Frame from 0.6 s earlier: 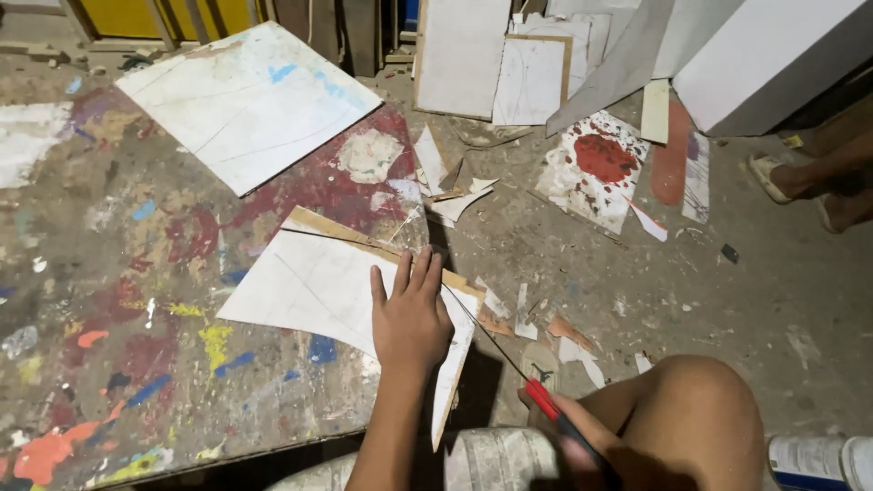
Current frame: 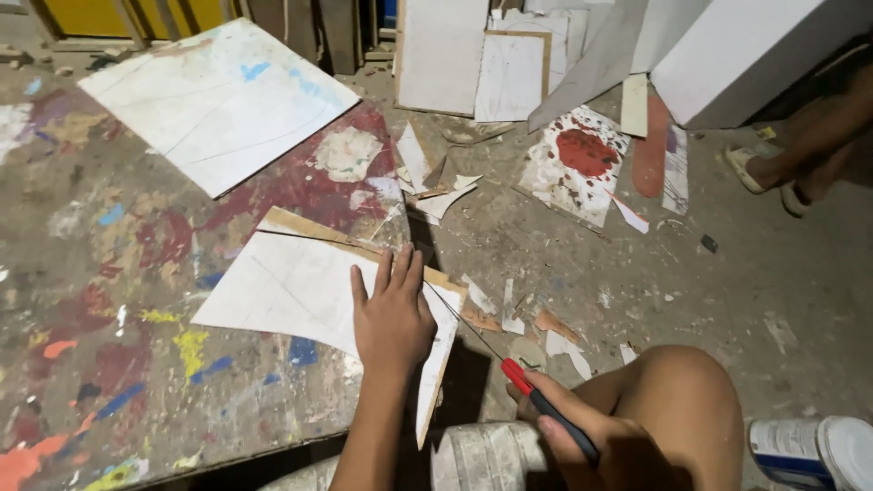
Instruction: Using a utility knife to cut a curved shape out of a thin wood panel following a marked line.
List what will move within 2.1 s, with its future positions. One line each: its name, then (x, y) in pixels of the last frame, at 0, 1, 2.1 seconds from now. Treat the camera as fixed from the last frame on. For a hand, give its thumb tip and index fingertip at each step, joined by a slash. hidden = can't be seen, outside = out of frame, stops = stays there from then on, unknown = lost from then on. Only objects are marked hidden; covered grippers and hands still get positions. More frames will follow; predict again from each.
red and black handled knife: (527, 389) (477, 357) (477, 362)
right hand: (542, 400)/(513, 362) (486, 380)/(471, 334) (488, 386)/(475, 337)

